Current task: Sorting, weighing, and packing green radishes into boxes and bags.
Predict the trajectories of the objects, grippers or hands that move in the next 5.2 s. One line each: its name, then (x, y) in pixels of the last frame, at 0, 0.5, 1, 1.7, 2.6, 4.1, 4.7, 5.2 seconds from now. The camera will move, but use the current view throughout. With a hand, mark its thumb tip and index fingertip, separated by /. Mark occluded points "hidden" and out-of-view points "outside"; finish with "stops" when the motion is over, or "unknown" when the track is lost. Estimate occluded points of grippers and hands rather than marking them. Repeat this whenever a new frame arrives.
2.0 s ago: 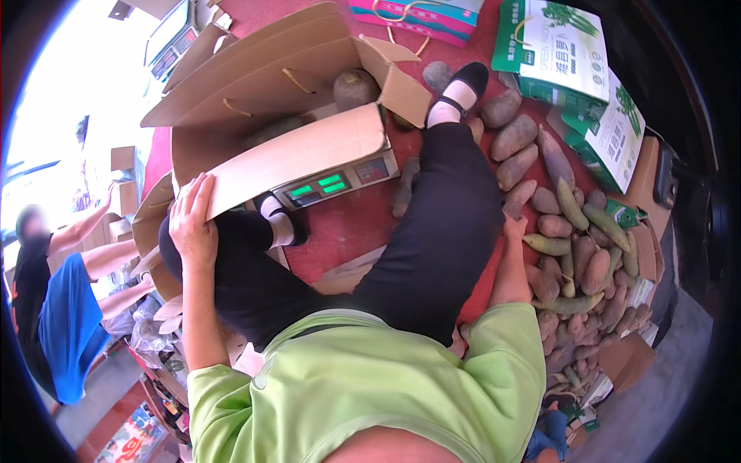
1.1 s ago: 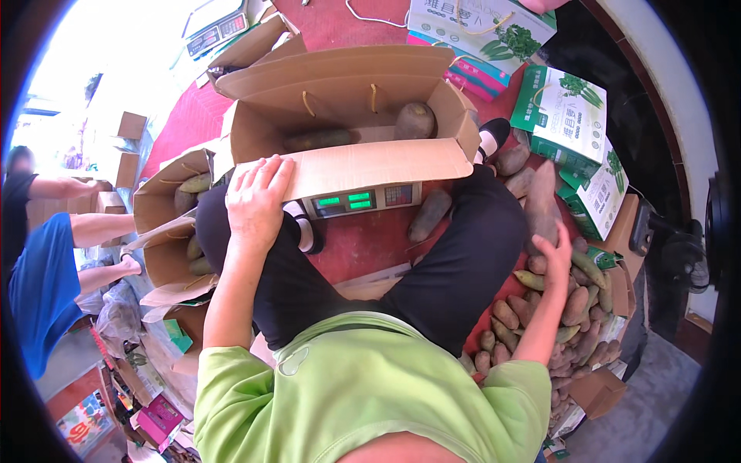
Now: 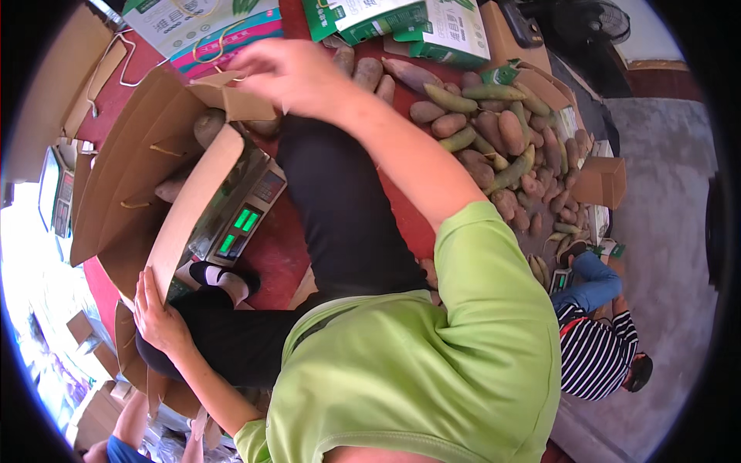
brownish-purple radish: hidden (462, 175) (468, 178) (448, 155) (138, 211) hidden (173, 210) (173, 210)
plump yellowish-brown radish: hidden (454, 187) (454, 187) (454, 187) (454, 187) (446, 179) (428, 182) (396, 78)
right hand: (246, 83)/(238, 66) (474, 179)/(495, 162) (474, 182)/(496, 172) (445, 167)/(464, 143) (142, 211)/(126, 190) (449, 179)/(450, 160) (427, 194)/(433, 173) (391, 88)/(408, 60)

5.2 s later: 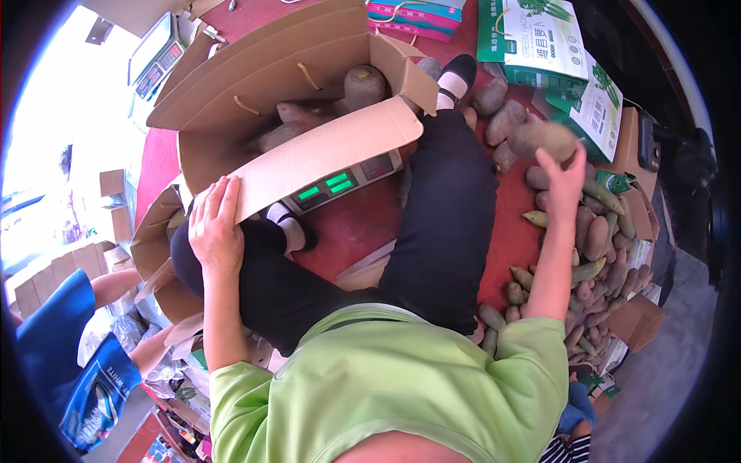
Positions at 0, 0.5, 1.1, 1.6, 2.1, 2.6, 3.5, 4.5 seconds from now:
cardboard radish gift box with brown flaps: (295, 110) (295, 110) (295, 110) (295, 110) (295, 110) (295, 110) (295, 110) (268, 107)
plump yellowish-brown radish: (542, 140) (269, 87) (323, 90) stops
left hand: (223, 214)/(232, 177) (222, 208)/(234, 169) (227, 199)/(231, 171) (236, 193)/(232, 169) (233, 194)/(215, 174) (222, 207)/(196, 186) (197, 337)/(185, 334) (222, 206)/(214, 191)
right hand: (541, 150)/(563, 133) (348, 106)/(275, 72) (501, 180)/(505, 171) (475, 224)/(476, 217) (495, 166)/(496, 155) (484, 102)/(482, 86) (425, 20)/(423, 4) (406, 27)/(408, 7)

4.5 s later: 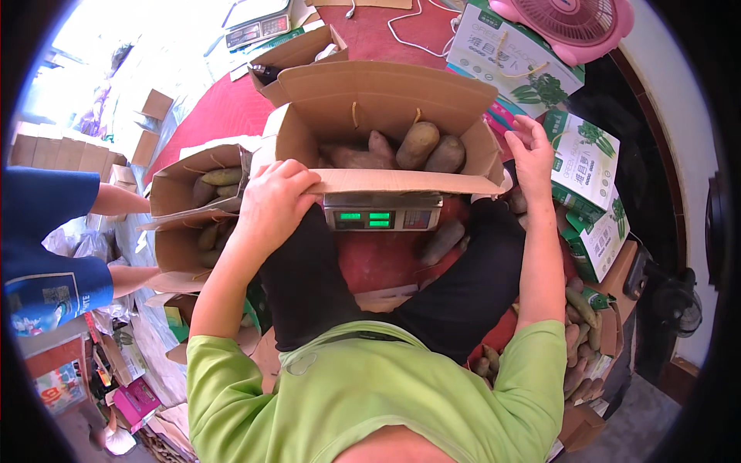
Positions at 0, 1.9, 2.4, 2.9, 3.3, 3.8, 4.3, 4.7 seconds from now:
cardboard radish gift box with brown flaps: (384, 137) (155, 459) (191, 454) (190, 458) (219, 405) (235, 386) (235, 386) hidden
left hand: (315, 197)/(315, 180) (101, 449)/(97, 446) outside outside (196, 421)/(195, 421) (200, 389)/(199, 387) (130, 332)/(130, 324) (330, 170)/(339, 164)

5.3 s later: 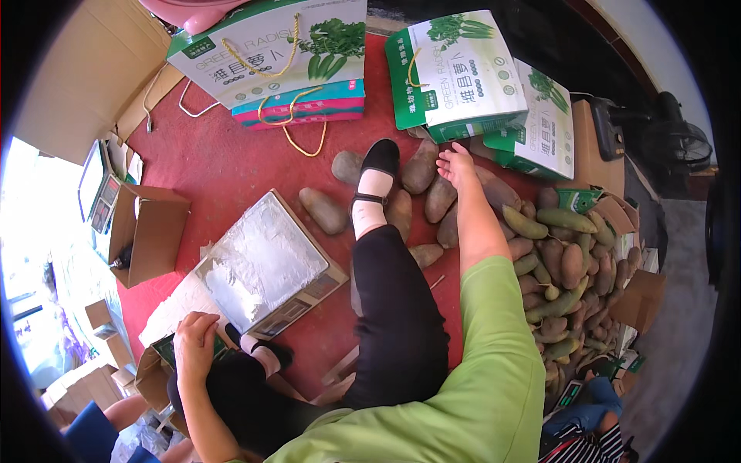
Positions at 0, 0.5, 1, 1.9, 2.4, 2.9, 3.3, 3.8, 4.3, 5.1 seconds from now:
green and white radish gift box with green flaps: (457, 75) (460, 72) (487, 65) (255, 241) (184, 307) (226, 280) (217, 281) (223, 286) stops
thick grey-brown radish: hidden hidden hidden hidden hidden hidden (429, 335) (431, 307) (399, 328) (177, 415)
left hand: (213, 326)/(215, 320) (219, 322)/(219, 316) (216, 327)/(216, 320) (235, 376)/(200, 339) (176, 396)/(171, 388) (200, 367)/(197, 358) (185, 372)/(183, 362) (187, 373)/(187, 362) (190, 376)/(190, 363) (201, 387)/(198, 376)
right hand: (444, 152)/(452, 144) (450, 126)/(451, 131) (498, 62)/(499, 66) outside (229, 224)/(241, 231) (372, 224)/(364, 206) (429, 263)/(427, 253) (422, 315)/(448, 296) (449, 290)/(463, 279) (237, 363)/(154, 308)

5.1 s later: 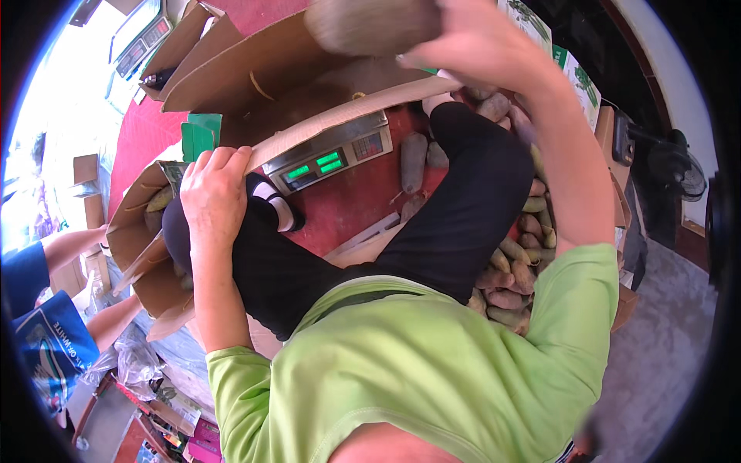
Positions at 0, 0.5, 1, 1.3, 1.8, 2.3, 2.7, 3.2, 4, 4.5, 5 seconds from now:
thick grey-brown radish: (373, 23) (275, 126) hidden hidden hidden hidden (331, 98) (331, 98) hidden hidden hidden
large tapered pinkish radish: hidden hidden hidden hidden (450, 253) (466, 228) (480, 205) (531, 59) hidden hidden hidden
left hand: (237, 168)/(245, 150) (236, 180)/(248, 158) (224, 169)/(239, 146) (225, 156)/(237, 137) (218, 152)/(224, 138) (219, 159)/(230, 141) (229, 161)/(240, 141) (234, 160)/(242, 142) (227, 160)/(233, 142) (222, 148)/(227, 136) (223, 150)/(233, 132)
right hand: (416, 54)/outside (312, 130)/(273, 101) (297, 90)/(277, 73) (493, 75)/(488, 53) (445, 241)/(449, 231) (442, 245)/(445, 235) (470, 215)/(481, 194) (549, 91)/(580, 39) (361, 49)/(352, 27) (487, 204)/(492, 188) (458, 277)/(452, 258)

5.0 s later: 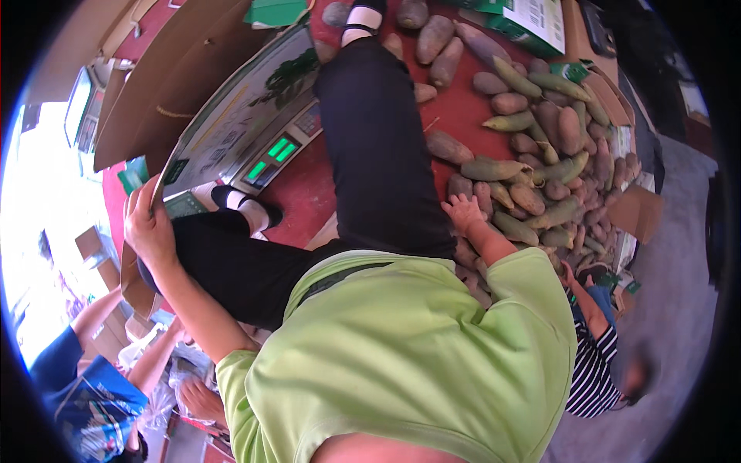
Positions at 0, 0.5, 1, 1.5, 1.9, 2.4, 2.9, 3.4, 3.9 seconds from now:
plump brown radish: (459, 222) (458, 180) (450, 98) (85, 121) hidden hidden hidden hidden hidden
long green radish: (492, 169) (492, 169) (492, 169) (492, 169) (492, 169) (492, 169) (472, 168) (465, 127) (217, 30)
right hand: (458, 220)/(445, 201) (453, 217)/(448, 203) (462, 115)/(476, 78) (145, 83)/(110, 57) (168, 144)/(151, 119) (458, 109)/(461, 95) (486, 172)/(483, 162) (464, 149)/(477, 127) (267, 22)/outside

